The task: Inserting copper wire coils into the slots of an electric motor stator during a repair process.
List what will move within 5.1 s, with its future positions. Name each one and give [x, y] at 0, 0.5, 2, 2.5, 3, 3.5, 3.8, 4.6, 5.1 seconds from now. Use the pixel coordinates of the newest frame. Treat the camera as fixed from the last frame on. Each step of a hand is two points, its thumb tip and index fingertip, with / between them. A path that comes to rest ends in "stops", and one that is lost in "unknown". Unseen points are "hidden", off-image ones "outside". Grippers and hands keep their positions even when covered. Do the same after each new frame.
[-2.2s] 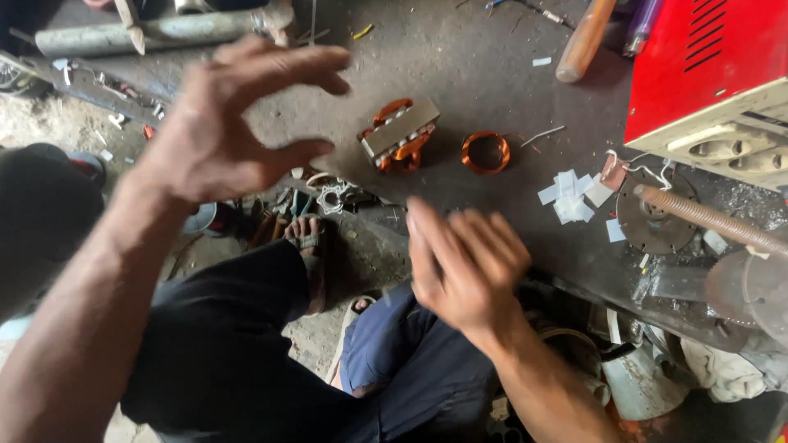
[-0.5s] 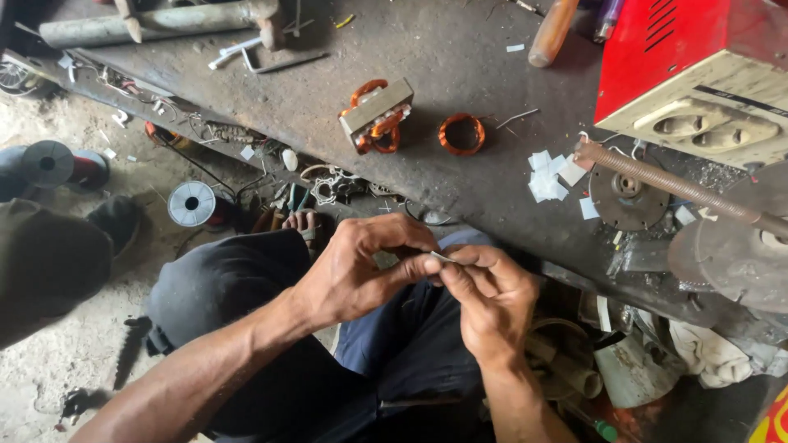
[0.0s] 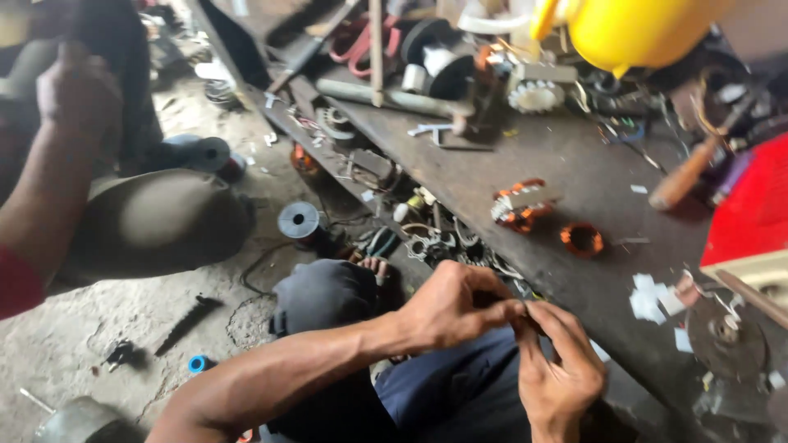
small white insulation paper piece: [524, 317] [521, 294] [505, 320] [509, 303] [512, 246] [502, 233] stops
left hand: [513, 315]/[512, 313] [511, 306]/[510, 303] [518, 332]/[523, 318] [513, 314]/[507, 307] [485, 219]/[500, 207] [498, 221]/[510, 213] stops
right hand: [521, 319]/[532, 307] [514, 314]/[522, 300] [496, 319]/[504, 317] [515, 300]/[513, 302] [514, 259]/[521, 252] [508, 247]/[510, 242] [509, 247]/[509, 242] [508, 243]/[509, 236] [505, 245]/[506, 233]

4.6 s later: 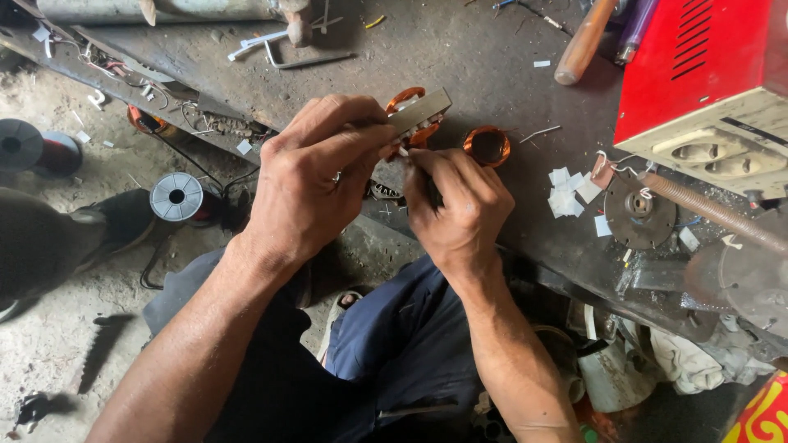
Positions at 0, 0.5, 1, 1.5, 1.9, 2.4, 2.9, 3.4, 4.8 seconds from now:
motor stator with copper coils: [414, 118] [413, 118] [416, 120] [411, 119] [407, 109] [401, 122] [393, 139] [426, 117] [433, 118]
pointed flat wooden stick: [419, 411] [419, 411] [419, 411] [419, 411] [419, 411] [419, 411] [419, 411] [413, 412] [509, 321]
left hand: [381, 145]/[396, 135] [385, 146]/[394, 135] [381, 148]/[395, 138] [377, 147]/[386, 136] [390, 166]/[392, 125] [455, 180]/[474, 139] [394, 170]/[392, 108] [408, 148]/[433, 110] [424, 139]/[441, 119]
right hand: [415, 165]/[411, 158] [411, 169]/[406, 155] [406, 155]/[414, 154] [416, 173]/[399, 146] [417, 177]/[402, 148] [493, 210]/[493, 192] [458, 317]/[454, 305] [440, 426]/[441, 422] [482, 316]/[474, 299]

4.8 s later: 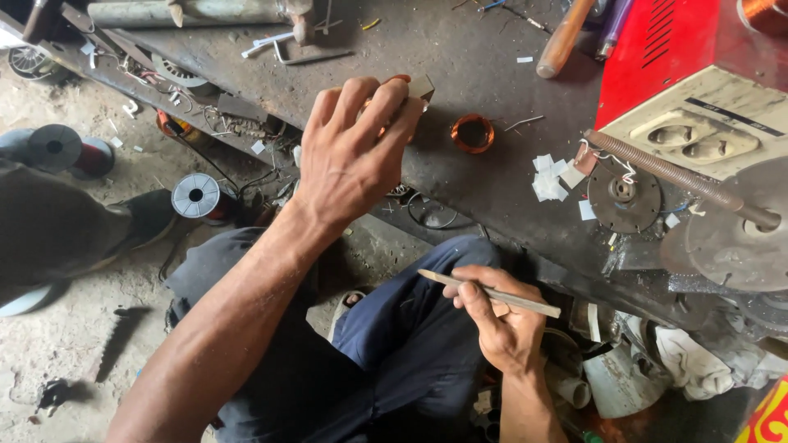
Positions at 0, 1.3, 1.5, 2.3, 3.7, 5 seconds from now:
motor stator with copper coils: [414, 94] [400, 104] [400, 104] [404, 95] stops
pointed flat wooden stick: [490, 294] [431, 179] [440, 167] [437, 166] [425, 174] [434, 175]
left hand: [406, 114]/[420, 93] [312, 51]/[316, 37] [340, 71]/[342, 46] [391, 104]/[389, 57] [389, 99]/[373, 33] [392, 102]/[380, 40]
right hand: [464, 289]/[457, 274] [421, 159]/[418, 142] [422, 146]/[420, 129] [427, 144]/[422, 127] [422, 151]/[415, 132] [433, 160]/[431, 143]

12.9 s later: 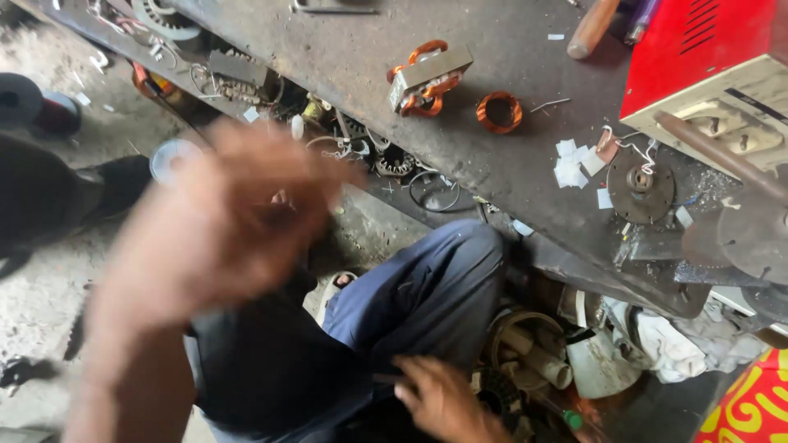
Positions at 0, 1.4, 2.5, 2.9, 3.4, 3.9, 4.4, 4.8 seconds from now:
pointed flat wooden stick: [392, 379] hidden hidden hidden hidden hidden [422, 366] [422, 366]
small white insulation paper piece: hidden hidden [473, 185] [453, 194] [448, 206] [444, 219] [443, 249] [441, 253]
left hand: [324, 193]/[350, 180] [436, 198]/[450, 175] [455, 212]/[457, 199] [441, 217]/[440, 207] [430, 228]/[422, 227] [445, 261]/[442, 220] [461, 270]/[450, 244] [460, 275]/[456, 247]

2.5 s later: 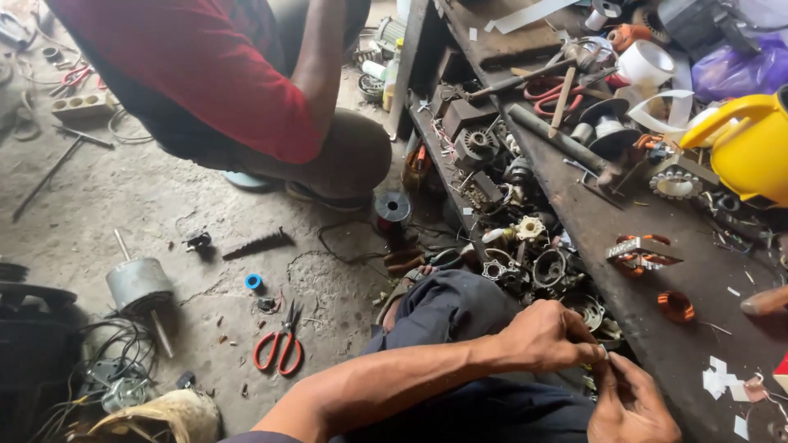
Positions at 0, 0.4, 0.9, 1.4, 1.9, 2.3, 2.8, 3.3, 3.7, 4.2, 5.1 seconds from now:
small white insulation paper piece: [606, 356] [590, 349] [583, 354] [576, 359] [573, 373] [570, 374] [570, 374] [605, 325] [631, 289] [621, 275] [617, 273]
left hand: [593, 357]/[592, 354] [584, 351]/[577, 349] [569, 353]/[557, 353] [578, 376]/[585, 353] [582, 394]/[583, 371] [581, 395]/[587, 375] [579, 387]/[582, 377] [611, 360]/[605, 356] [622, 256]/[641, 253] [617, 256]/[636, 263] [620, 258]/[631, 263]
right hand: [600, 367]/[609, 361] [583, 362]/[596, 352] [569, 367]/[582, 354] [570, 378]/[579, 364] [566, 372]/[566, 370] [557, 373]/[566, 373] [555, 369]/[563, 375] [615, 361]/[609, 362] [633, 305]/[640, 294] [629, 287]/[627, 280] [626, 282]/[621, 282]

